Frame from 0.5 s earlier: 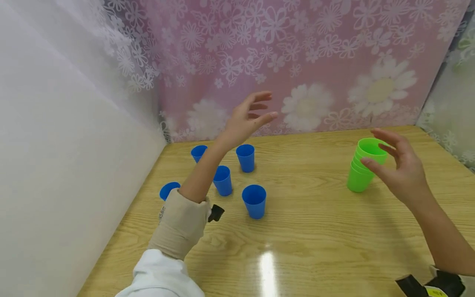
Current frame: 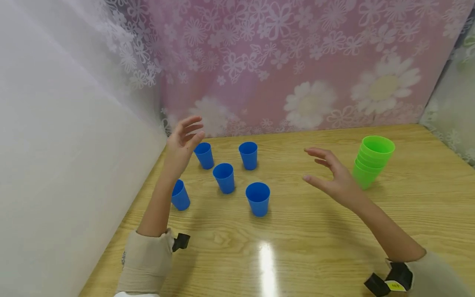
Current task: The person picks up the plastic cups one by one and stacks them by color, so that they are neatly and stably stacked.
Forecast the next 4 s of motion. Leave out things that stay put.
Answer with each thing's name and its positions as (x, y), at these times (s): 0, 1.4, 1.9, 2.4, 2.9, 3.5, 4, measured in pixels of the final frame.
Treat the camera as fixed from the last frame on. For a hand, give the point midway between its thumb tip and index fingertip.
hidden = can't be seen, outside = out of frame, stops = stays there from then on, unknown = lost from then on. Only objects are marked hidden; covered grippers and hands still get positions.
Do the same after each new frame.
blue plastic cup: (258, 199) (258, 199) (258, 199) (256, 200) (256, 199) (247, 194) (224, 186)
left hand: (207, 126) (169, 179) (181, 186) stops
right hand: (310, 164) (263, 184) (261, 186) (260, 189) (260, 190) (253, 185) (230, 178)

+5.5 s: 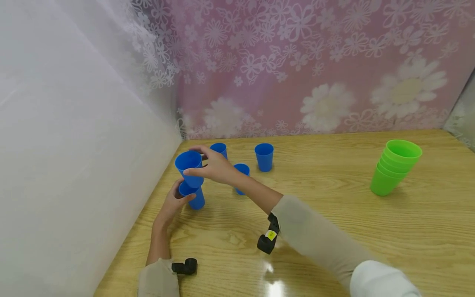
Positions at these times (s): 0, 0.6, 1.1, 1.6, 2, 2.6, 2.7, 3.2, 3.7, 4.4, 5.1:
blue plastic cup: (191, 169) (189, 174) (188, 173) (188, 179) (189, 185) stops
right hand: (193, 160) (191, 165) (190, 164) (192, 171) (192, 178) (192, 180) (193, 178) (202, 162) (223, 149) (242, 158) (242, 166)

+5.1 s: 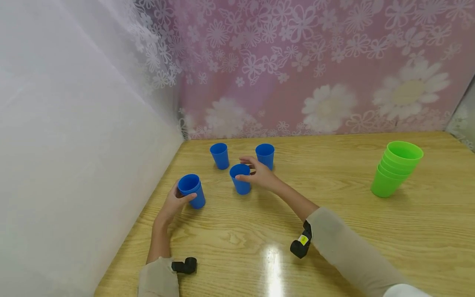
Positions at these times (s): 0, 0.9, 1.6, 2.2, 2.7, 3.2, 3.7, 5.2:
blue plastic cup: (240, 179) (240, 179) (234, 174) (220, 165) (204, 160) (189, 160) (185, 169) (189, 183)
right hand: (243, 166) (244, 170) (237, 165) (223, 155) (207, 151) (193, 151) (188, 160) (192, 176)

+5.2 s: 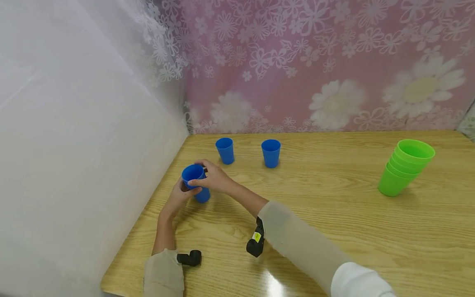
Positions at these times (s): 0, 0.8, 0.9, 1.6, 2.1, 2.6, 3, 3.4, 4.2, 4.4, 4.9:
blue plastic cup: (271, 153) (271, 153) (271, 153) (271, 153) (271, 153) (271, 153) (273, 156) (269, 156) (252, 153) (247, 152) (233, 149)
right hand: (198, 171) (225, 147) (229, 143) (265, 134) (274, 137) (275, 142) (275, 147) (272, 147) (254, 143) (249, 142) (235, 140)

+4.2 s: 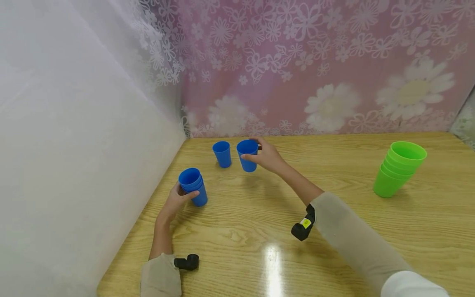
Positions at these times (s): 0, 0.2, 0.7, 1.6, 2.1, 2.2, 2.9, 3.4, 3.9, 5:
blue plastic cup: (248, 156) (243, 154) (229, 152) (203, 152) (187, 158) (186, 161) (189, 172) stops
right hand: (250, 146) (245, 145) (232, 143) (206, 143) (188, 149) (187, 152) (191, 165) (193, 171) (193, 171) (228, 145)

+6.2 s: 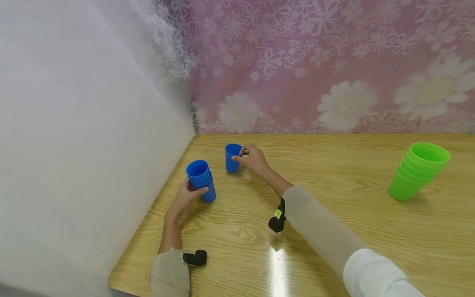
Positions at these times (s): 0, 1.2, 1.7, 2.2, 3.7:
blue plastic cup: (233, 158) (233, 154) (225, 151) (207, 144) (197, 169)
right hand: (241, 157) (237, 143) (228, 140) (212, 133) (205, 162)

